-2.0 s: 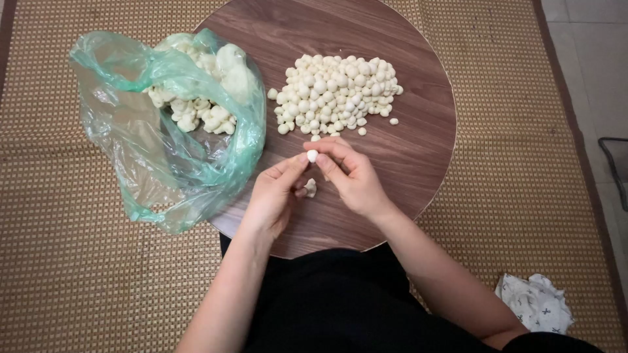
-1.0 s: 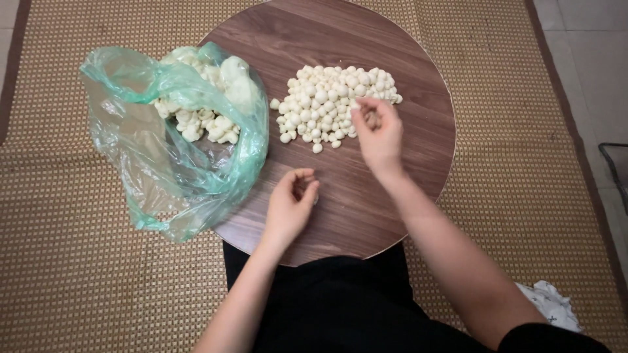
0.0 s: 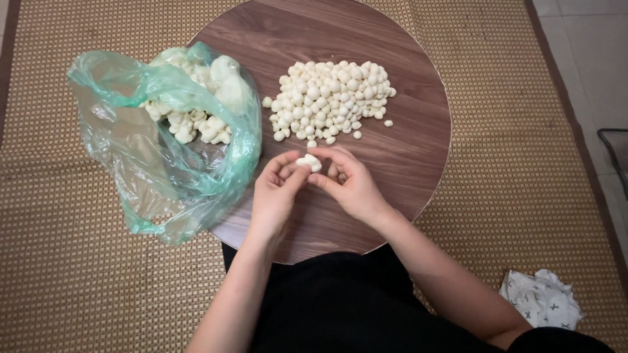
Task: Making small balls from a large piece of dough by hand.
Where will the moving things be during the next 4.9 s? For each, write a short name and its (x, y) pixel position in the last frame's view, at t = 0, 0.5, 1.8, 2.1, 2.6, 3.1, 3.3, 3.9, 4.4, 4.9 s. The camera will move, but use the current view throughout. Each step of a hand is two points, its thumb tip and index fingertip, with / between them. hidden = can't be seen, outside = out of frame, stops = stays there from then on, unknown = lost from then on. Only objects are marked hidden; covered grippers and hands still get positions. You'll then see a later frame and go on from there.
irregular lump of white dough: (309, 163) (308, 167) (311, 169) (287, 151) (292, 161) stops
small white dough ball: hidden hidden (342, 134) (350, 129) (334, 146) (313, 160) (312, 159) (309, 176) (304, 161) (312, 166)
left hand: (303, 168)/(299, 153) (301, 165)/(308, 156) (313, 169)/(318, 165) (292, 167)/(284, 141) (292, 167)/(287, 156) (311, 164)/(309, 151) (307, 163)/(306, 157) (300, 165)/(314, 172) (302, 165)/(303, 159) (299, 164)/(307, 145)
right hand: (311, 180)/(309, 151) (312, 180)/(308, 142) (340, 137)/(339, 138) (349, 134)/(353, 113) (333, 152)/(331, 149) (323, 168)/(308, 157) (318, 166)/(307, 156) (316, 176)/(304, 165) (318, 164)/(307, 156) (321, 163)/(308, 158)

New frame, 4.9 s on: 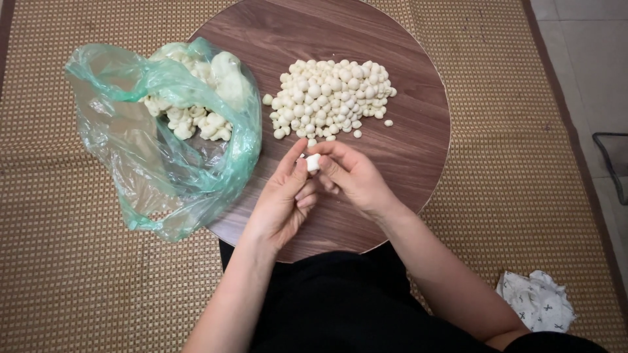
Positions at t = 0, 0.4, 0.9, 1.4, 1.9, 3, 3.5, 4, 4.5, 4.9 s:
small white dough ball: (313, 163) (311, 161) (311, 160) (309, 164) (308, 160) (305, 157) (306, 157) (293, 152) (313, 155) (308, 158)
left hand: (300, 161)/(309, 141) (296, 157)/(313, 169) (298, 160)/(314, 167) (294, 157)/(315, 178) (298, 161)/(308, 157) (305, 165)/(299, 156) (294, 163)/(307, 183) (299, 160)/(306, 152) (310, 168)/(317, 155) (300, 162)/(310, 167)
right hand: (322, 160)/(309, 155) (322, 162)/(317, 160) (322, 159)/(316, 160) (319, 167)/(314, 167) (318, 163)/(311, 159) (316, 161)/(309, 162) (311, 168)/(316, 163) (319, 163)/(314, 154) (319, 158)/(308, 146) (311, 164)/(304, 149)

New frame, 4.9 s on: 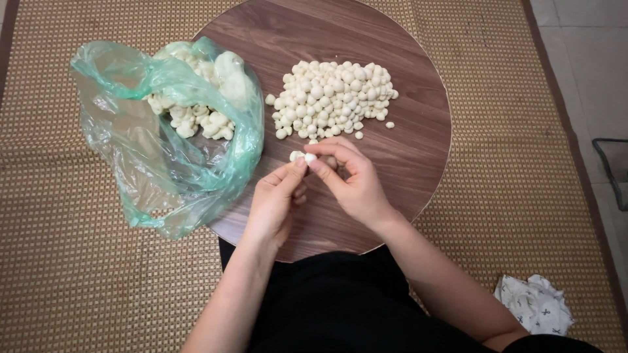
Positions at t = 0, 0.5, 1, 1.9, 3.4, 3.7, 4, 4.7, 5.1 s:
irregular lump of white dough: (296, 155) (296, 155) (296, 155) (294, 151) (310, 151) (307, 145) (311, 153) stops
small white dough ball: (310, 158) (305, 160) (348, 107) hidden hidden hidden hidden hidden hidden
left hand: (301, 162)/(311, 168) (296, 159)/(309, 165) (296, 165)/(303, 154) (290, 158)/(290, 145) (289, 147)/(309, 156) (301, 152)/(299, 146) (301, 155)/(307, 147) (295, 149)/(303, 141) (304, 154)/(311, 151)
right hand: (313, 165)/(306, 149) (309, 173)/(302, 149) (349, 114)/(350, 99) (345, 110)/(334, 101) (317, 157)/(317, 154) (318, 151)/(310, 142) (322, 152)/(315, 150) (319, 151)/(308, 134) (307, 173)/(301, 138)

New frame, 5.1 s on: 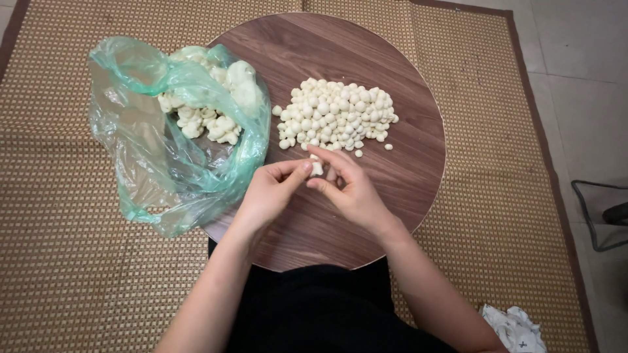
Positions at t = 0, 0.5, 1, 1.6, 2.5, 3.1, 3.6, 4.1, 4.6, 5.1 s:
irregular lump of white dough: (316, 169) (308, 167) (300, 171) (290, 175) stops
small white dough ball: hidden (325, 164) (349, 149) (319, 159) (317, 163) stops
left hand: (308, 166)/(314, 163) (310, 171)/(313, 171) (295, 169)/(307, 162) (315, 164)/(320, 157) (300, 159)/(316, 173) (304, 163)/(309, 154) (299, 159)/(315, 177) (303, 164)/(311, 166) (296, 157)/(313, 176) (305, 167)/(307, 160)
right hand: (310, 184)/(307, 150) (322, 167)/(321, 162) (345, 153)/(348, 140) (326, 167)/(319, 152) (323, 170)/(324, 166) (325, 170)/(320, 164) (322, 172)/(319, 167) (321, 170)/(315, 164) stops

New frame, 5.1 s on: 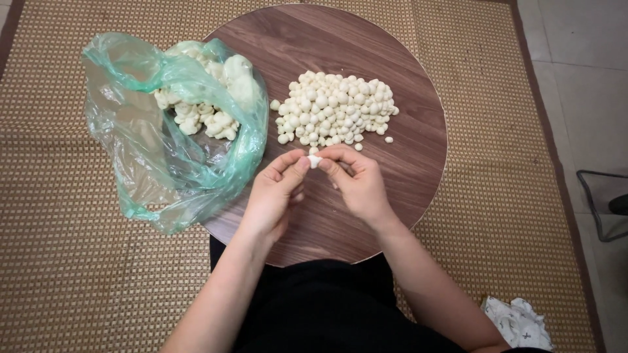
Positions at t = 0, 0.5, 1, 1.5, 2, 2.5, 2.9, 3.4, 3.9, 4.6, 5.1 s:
small white dough ball: (314, 161) (315, 160) (314, 158) (316, 162) (309, 157) (313, 157) (302, 154) (319, 155) (314, 154) (315, 162) hidden
left hand: (304, 162)/(305, 156) (299, 158)/(316, 170) (306, 163)/(310, 153) (301, 157)/(316, 169) (309, 163)/(305, 151) (304, 162)/(312, 176) (303, 160)/(308, 154) (313, 168)/(322, 161) (305, 160)/(319, 162) (303, 159)/(315, 172) (299, 168)/(307, 152)
right hand: (323, 163)/(316, 158) (323, 163)/(317, 159) (322, 161)/(315, 157) (323, 165)/(317, 164) (322, 163)/(312, 157) (316, 169)/(322, 165) (315, 170)/(315, 160) (329, 157)/(318, 148) (321, 164)/(316, 148) (310, 172)/(313, 158) (340, 137)/(338, 135)

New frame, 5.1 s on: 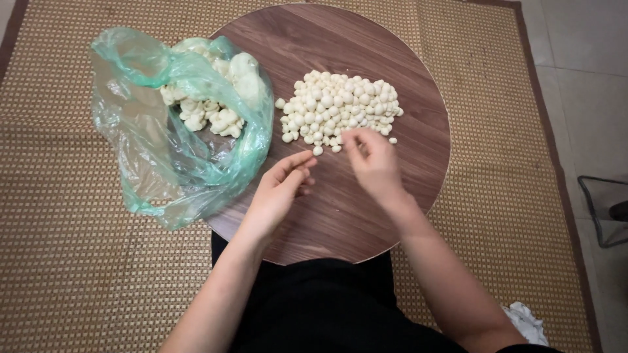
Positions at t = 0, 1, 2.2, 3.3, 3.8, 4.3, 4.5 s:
irregular lump of white dough: hidden (301, 157) (302, 154) (308, 157) (312, 168) (307, 156) (314, 160)
left hand: (304, 169)/(312, 153) (294, 158)/(298, 153) (299, 160)/(303, 150) (300, 161)/(305, 153) (303, 162)/(308, 169) (305, 163)/(304, 155) (305, 164)/(311, 156)
right hand: (345, 139)/(343, 138) (329, 130)/(325, 119) (311, 160)/(300, 145) (317, 162)/(307, 153) (319, 168)/(312, 158) (320, 161)/(311, 155) (324, 162)/(314, 158)

